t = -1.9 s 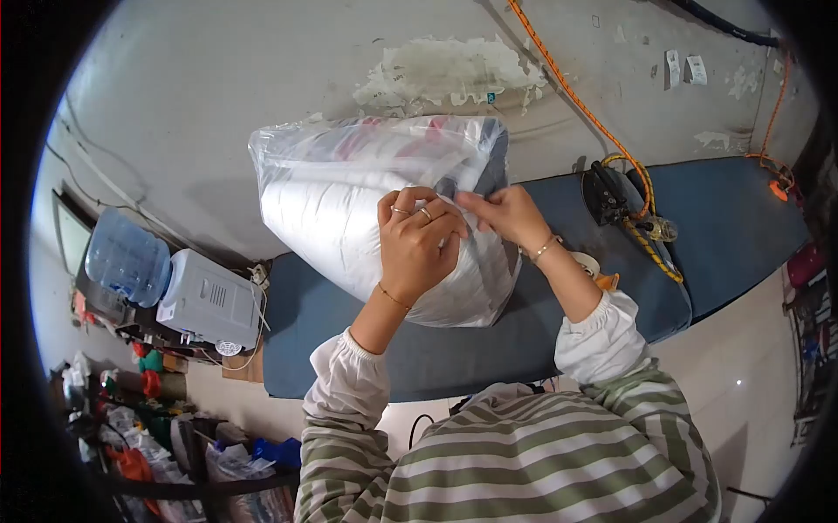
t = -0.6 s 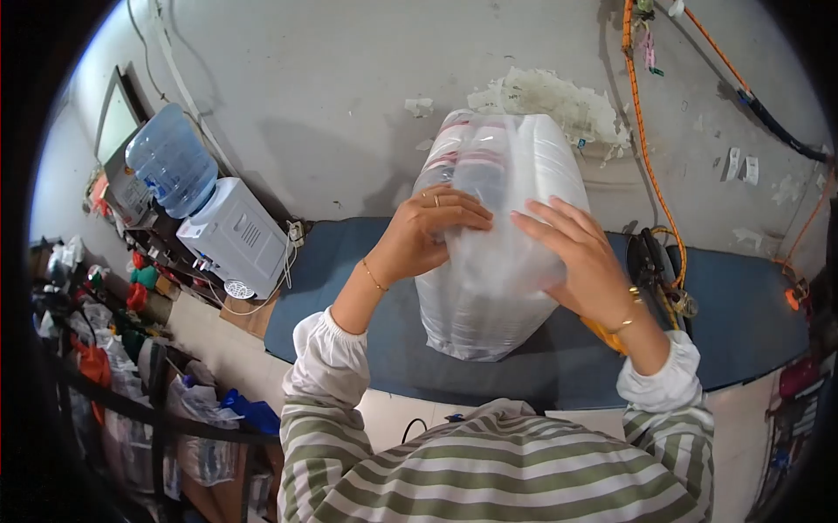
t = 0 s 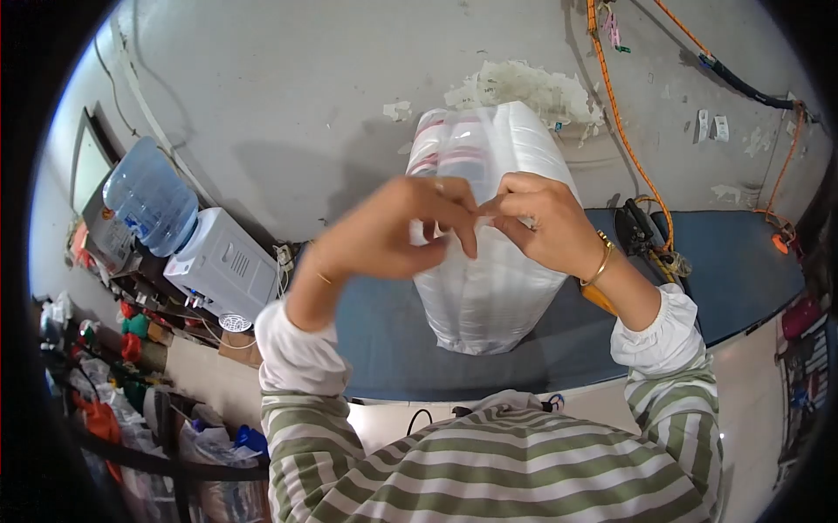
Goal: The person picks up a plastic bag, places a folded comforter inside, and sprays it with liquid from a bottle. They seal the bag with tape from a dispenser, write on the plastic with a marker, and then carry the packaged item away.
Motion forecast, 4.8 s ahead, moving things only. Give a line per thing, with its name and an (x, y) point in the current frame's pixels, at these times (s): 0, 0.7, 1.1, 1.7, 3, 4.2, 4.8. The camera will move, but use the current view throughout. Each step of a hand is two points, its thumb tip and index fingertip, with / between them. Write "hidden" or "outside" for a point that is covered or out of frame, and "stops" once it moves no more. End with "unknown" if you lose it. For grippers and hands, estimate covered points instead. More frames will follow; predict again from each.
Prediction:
plastic bag of folded bedding: (487, 228) (493, 225) (489, 227) (506, 206) (524, 203) (536, 201) (536, 201)
left hand: (440, 234)/(464, 241) (480, 231)/(494, 221) (481, 212)/(482, 201) (571, 191)/(590, 177) (589, 201)/(606, 191) (644, 310)/(655, 330) (618, 307)/(645, 304)
right hand: (498, 223)/(485, 216) (524, 237)/(525, 231) (530, 206)/(537, 199) (595, 170)/(602, 172) (656, 207)/(652, 218) (630, 295)/(628, 301) (767, 382)/(764, 379)

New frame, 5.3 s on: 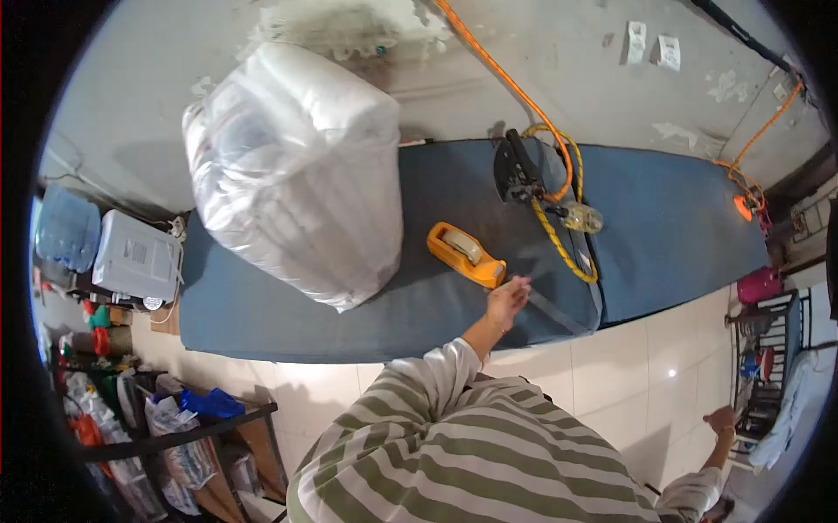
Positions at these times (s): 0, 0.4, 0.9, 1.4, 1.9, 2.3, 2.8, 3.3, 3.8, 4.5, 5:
plastic bag of folded bedding: (299, 174) (299, 174) (358, 162) (308, 168) (303, 161) (303, 161) (303, 161) (303, 161) (326, 160) (285, 181) (245, 247)
long clear tape strip: (602, 343) (432, 65) (341, 199) (311, 189) hidden hidden hidden hidden hidden hidden hidden
long clear tape strip: hidden hidden hidden hidden hidden (549, 294) (604, 339) (587, 166) (341, 143) (296, 204) hidden
left hand: (515, 275)/(522, 277) (158, 4)/outside (243, 124)/(239, 132) (234, 152)/(234, 160) (376, 329)/(376, 349) (470, 276)/(518, 274) (511, 276)/(520, 275) outside (240, 98)/(234, 106) (228, 82)/(229, 61) (175, 163)/(180, 151)
right hand: (710, 413)/(711, 410) (663, 319)/(664, 288) (384, 359)/(412, 349) (353, 276)/(373, 279) (475, 264)/(483, 269) (587, 323)/(585, 322) (702, 408)/(703, 409) (667, 346)/(667, 330) (406, 278)/(425, 259) (356, 268)/(371, 265) (371, 243)/(367, 256)

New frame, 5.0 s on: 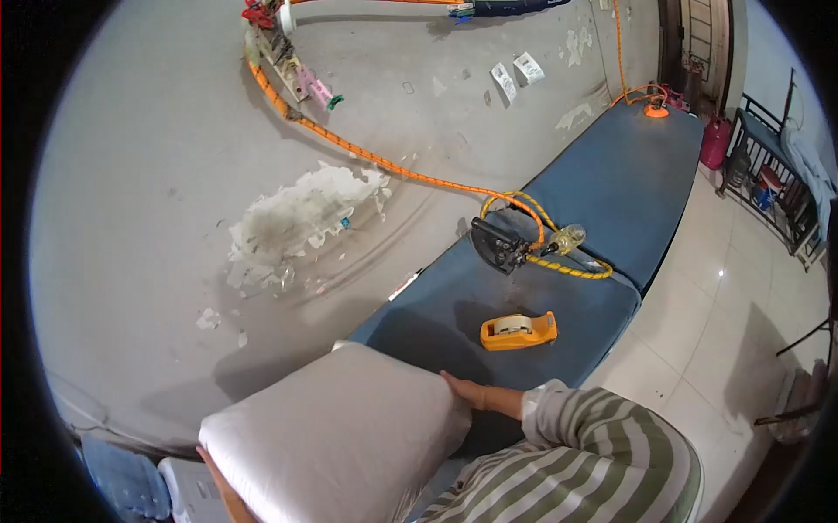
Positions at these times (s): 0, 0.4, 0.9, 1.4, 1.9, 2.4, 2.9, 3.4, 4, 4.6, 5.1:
plastic bag of folded bedding: (338, 438) (365, 414) (371, 420) (375, 420) (382, 428) (325, 403) (342, 377) (320, 402) (350, 351) (366, 323) (335, 359)
long paper receipt: (504, 82) (504, 82) (504, 82) (504, 82) (504, 82) (504, 82) (504, 82) (504, 82) (504, 82) (501, 92) (482, 127)
left hand: (230, 395)/(225, 383) (248, 365)/(246, 357) (406, 472)/(361, 456) (429, 510)/(423, 511) (265, 504)/(282, 509) (213, 432)/(226, 425) (295, 521)/(260, 499) (210, 446)/(207, 441) (309, 386)/(274, 350) (285, 354)/(274, 346) (323, 365)/(310, 345)
right hand: (441, 373)/(441, 386) (487, 426)/(486, 440) (446, 361)/(430, 323) (451, 350)/(445, 347) (416, 292)/(411, 300) (345, 276)/(330, 241) (400, 290)/(329, 270) (334, 265)/(312, 258) (420, 133)/(429, 137) (499, 78)/(504, 82) (479, 112)/(478, 119)

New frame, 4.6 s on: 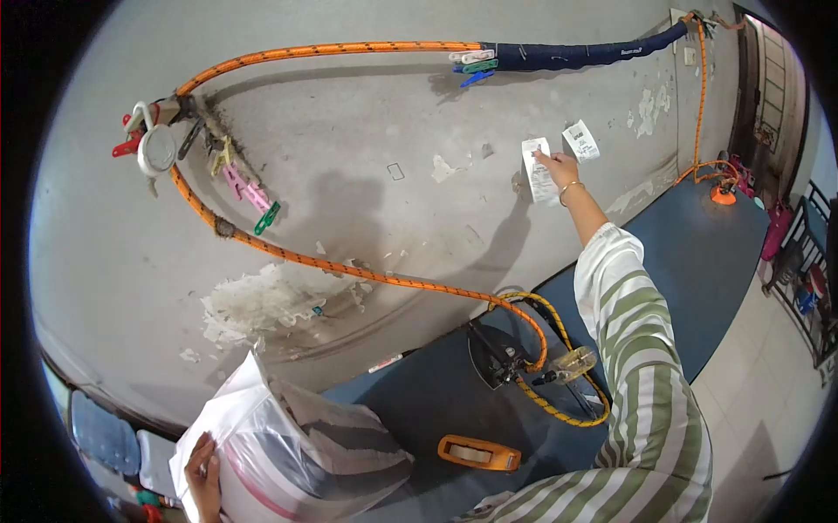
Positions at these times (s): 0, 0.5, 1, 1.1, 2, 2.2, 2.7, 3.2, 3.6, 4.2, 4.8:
plastic bag of folded bedding: (288, 451) (238, 494) (222, 506) (222, 502) (288, 453) (272, 457) (222, 500) (224, 505) (229, 509) (231, 509) (235, 504)
long paper receipt: (538, 170) (421, 325) (251, 495) (250, 490) (232, 474) (236, 486) (249, 493) (277, 521) (277, 519) hidden hidden
paper receipt with handwriting: (580, 141) (580, 141) (580, 141) (580, 141) (578, 147) (579, 153) outside (281, 471) (243, 486) (278, 488) (273, 497)
left hand: (215, 459)/(212, 444) (224, 501)/(215, 489) (265, 517)/(245, 501) (266, 513)/(245, 495) (260, 496)/(247, 475) (258, 497)/(247, 478) (264, 510)/(246, 495) (269, 521)/(259, 509) (264, 514)/(249, 499) (231, 485)/(227, 476) (266, 503)/(247, 476)
right hand: (538, 153)/(545, 158) (410, 314)/(416, 313) (243, 483)/(248, 468) (257, 484)/(257, 465) (568, 130)/(572, 131) (565, 132)/(566, 133) (225, 507)/(227, 498) (240, 451)/(253, 444) (194, 457)/(203, 453) (236, 451)/(234, 429) (464, 456)/(475, 444)

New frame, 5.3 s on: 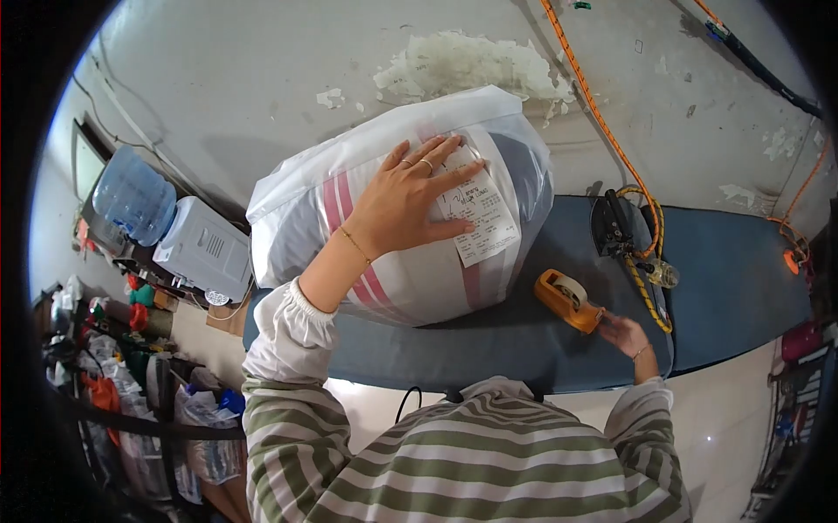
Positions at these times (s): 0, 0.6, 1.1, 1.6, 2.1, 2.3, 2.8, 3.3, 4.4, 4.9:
plastic bag of folded bedding: (403, 209) (394, 209) (390, 213) (398, 212) (393, 214) (387, 212) (398, 204) (412, 180) (333, 244) (323, 268)
paper receipt with handwriting: (475, 209) (471, 210) (464, 206) (472, 205) (466, 204) (464, 205) (457, 269) stops
white marker pen: hidden hidden hidden hidden hidden hidden hidden hidden (427, 243) (387, 307)
black marker cap: hidden hidden hidden hidden hidden hidden hidden hidden (373, 282) (359, 346)
short clear tape piece: (592, 310) (501, 253) hidden hidden hidden hidden hidden hidden hidden hidden
short clear tape piece: hidden hidden hidden (605, 313) (613, 222) (473, 114) hidden hidden hidden hidden
left hand: (469, 222)/(485, 167) (465, 224)/(487, 177) (452, 240)/(457, 187) (455, 240)/(458, 195) (452, 234)/(454, 198) (452, 235)/(454, 199) (384, 168)/(378, 137) (313, 169)/(299, 161) (379, 306)/(362, 274) (367, 367)/(361, 348)
right hand: (615, 319)/(610, 317) (496, 266)/(518, 245) (592, 297)/(604, 295) (621, 317)/(609, 318) (616, 228)/(614, 213) (477, 145)/(472, 77) (513, 113)/(525, 89) (519, 203)/(520, 187) (405, 260)/(412, 247) (356, 326)/(358, 304)

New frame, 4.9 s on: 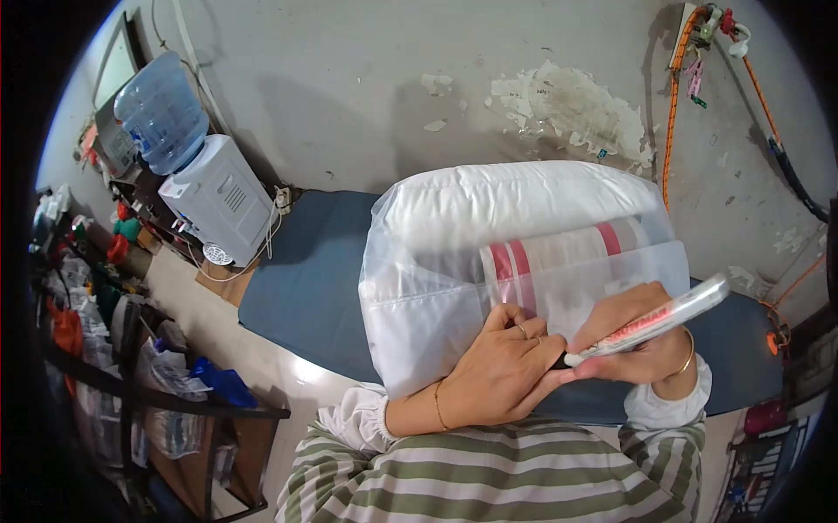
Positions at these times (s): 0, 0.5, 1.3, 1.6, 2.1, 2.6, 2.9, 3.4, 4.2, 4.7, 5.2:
plastic bag of folded bedding: (517, 272) (508, 273) (511, 272) (511, 268) (511, 261) (513, 252) (513, 250) (525, 253) (535, 231) (533, 234) (506, 231)
white marker pen: (644, 324) (582, 188) (584, 170) (595, 167) (614, 165) (612, 153) (620, 153) (627, 148) (483, 193) (519, 194) (535, 177)
black marker cap: (559, 361) (560, 375) (561, 373) (561, 368) (563, 363) (562, 357) (563, 356) (561, 345) (442, 322) (444, 318) (449, 317)
left hand: (569, 382)/(551, 364) (567, 390)/(551, 373) (566, 387)/(551, 368) (570, 382)/(552, 364) (570, 377)/(554, 356) (570, 371)/(554, 350) (570, 370)/(553, 348) (569, 358)/(553, 339) (465, 326)/(454, 307) (463, 326)/(453, 303) (471, 322)/(456, 304)
right hand: (628, 340)/(625, 319) (529, 213)/(537, 211) (544, 201)/(557, 207) (552, 193)/(566, 201) (572, 191)/(585, 199) (575, 175)/(588, 182) (585, 171)/(597, 180) (591, 167)/(602, 176) (442, 219)/(458, 217) (472, 220)/(486, 222) (486, 202)/(499, 202)

